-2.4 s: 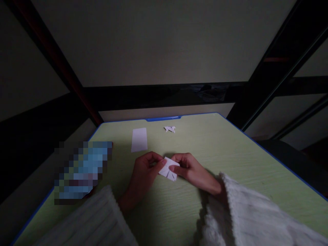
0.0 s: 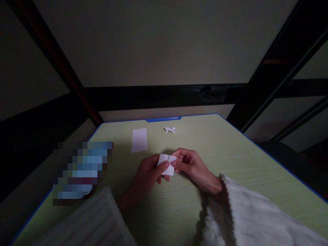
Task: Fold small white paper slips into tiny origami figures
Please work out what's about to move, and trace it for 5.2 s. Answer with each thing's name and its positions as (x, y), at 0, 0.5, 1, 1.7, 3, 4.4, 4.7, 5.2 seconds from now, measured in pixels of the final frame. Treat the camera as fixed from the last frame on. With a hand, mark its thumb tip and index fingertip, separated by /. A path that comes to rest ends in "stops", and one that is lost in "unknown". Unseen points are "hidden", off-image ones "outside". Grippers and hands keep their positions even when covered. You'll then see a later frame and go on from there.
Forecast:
right hand: (169, 163)/(172, 163) (169, 159)/(175, 169) (174, 152)/(178, 162) (175, 152)/(177, 161) (169, 163)/(175, 157) (171, 163)/(170, 167) (172, 165)/(171, 171) (172, 159)/(176, 167)

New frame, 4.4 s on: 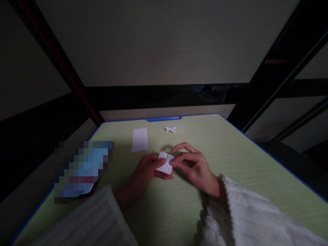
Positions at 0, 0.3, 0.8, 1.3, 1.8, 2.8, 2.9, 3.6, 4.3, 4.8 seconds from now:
left hand: (169, 159)/(171, 163) (170, 162)/(172, 164) (167, 160)/(169, 161) (168, 159)/(170, 160) (168, 162)/(170, 163) (169, 166)/(174, 165) (170, 165)/(173, 167) (170, 164)/(173, 167) (169, 165)/(172, 166) (168, 166)/(169, 169)
right hand: (172, 163)/(170, 166) (172, 164)/(172, 171) (172, 158)/(176, 166) (172, 162)/(174, 164) (168, 164)/(172, 166) (169, 164)/(176, 168) (169, 166)/(176, 169) (168, 165)/(176, 169) (172, 163)/(173, 155) (175, 164)/(169, 164)

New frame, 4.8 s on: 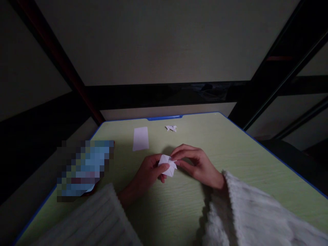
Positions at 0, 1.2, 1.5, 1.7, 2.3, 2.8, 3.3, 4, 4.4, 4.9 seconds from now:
partly folded white origami paper: (167, 165) (168, 167) (168, 167) (168, 166) (168, 166) (167, 169) (169, 172) (167, 155) (170, 163) (169, 168)
left hand: (170, 165)/(171, 167) (171, 167)/(170, 172) (173, 164)/(171, 171) (172, 163)/(170, 172) (173, 164)/(171, 170) (174, 166)/(173, 171) (174, 171)/(171, 176) (167, 157)/(167, 160) (170, 162)/(169, 167) (171, 165)/(171, 170)
right hand: (176, 162)/(171, 162) (173, 161)/(172, 164) (172, 159)/(172, 163) (172, 159)/(174, 162) (173, 159)/(176, 161) (171, 165)/(177, 172) (173, 168)/(181, 178) (169, 162)/(176, 168) (175, 155)/(177, 154) (175, 160)/(174, 156)

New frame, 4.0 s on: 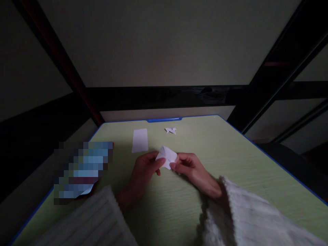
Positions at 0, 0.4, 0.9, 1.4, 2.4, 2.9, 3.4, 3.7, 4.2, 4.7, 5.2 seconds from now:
partly folded white origami paper: (166, 158) (169, 166) (168, 172) (167, 174) (170, 175) (171, 176) (171, 175) (170, 175) (170, 179) (171, 175) (167, 166)
left hand: (166, 160)/(166, 163) (169, 165)/(167, 170) (170, 168)/(170, 173) (172, 169)/(171, 176) (172, 170)/(170, 178) (171, 172)/(170, 180) (173, 171)/(172, 179) (172, 171)/(171, 179) (174, 173)/(169, 182) (173, 172)/(173, 177) (171, 163)/(173, 166)
right hand: (168, 165)/(175, 171) (174, 159)/(176, 157) (174, 163)/(173, 159) (174, 172)/(171, 173) (172, 171)/(175, 169) (174, 171)/(176, 172) (170, 168)/(175, 168) (170, 167)/(174, 167) (169, 174)/(178, 178) (173, 162)/(178, 175) (171, 167)/(175, 163)

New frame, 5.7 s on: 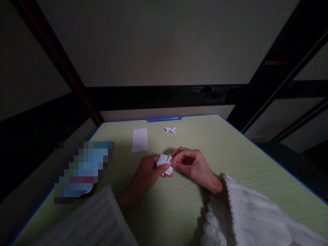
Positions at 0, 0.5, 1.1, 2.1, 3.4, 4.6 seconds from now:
left hand: (171, 165)/(172, 166) (170, 162)/(172, 163) (169, 162)/(172, 164) (169, 162)/(171, 164) (173, 169)/(174, 176) (172, 169)/(173, 176)
right hand: (171, 166)/(173, 165) (172, 163)/(172, 163) (173, 163)/(172, 163) (171, 162)/(179, 166) (170, 167)/(173, 177) (169, 166)/(174, 179)

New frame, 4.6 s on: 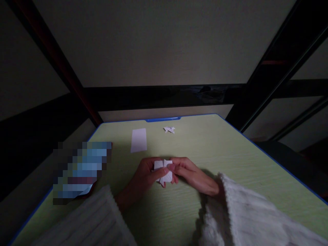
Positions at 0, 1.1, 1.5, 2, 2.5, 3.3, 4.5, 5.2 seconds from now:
partly folded white origami paper: (163, 171) (172, 154) (168, 158) stops
left hand: (171, 168)/(172, 176) (157, 145)/(166, 171) (166, 158)/(168, 163) (166, 158)/(163, 156) (165, 161)/(162, 159) (167, 167)/(166, 164) (168, 165)/(166, 160) (168, 165)/(168, 159)
right hand: (168, 166)/(173, 179) (179, 155)/(174, 155) (177, 160)/(168, 159) (175, 160)/(170, 165) (169, 170)/(166, 168) (167, 164)/(169, 166) (168, 162)/(172, 168) (169, 163)/(176, 169)

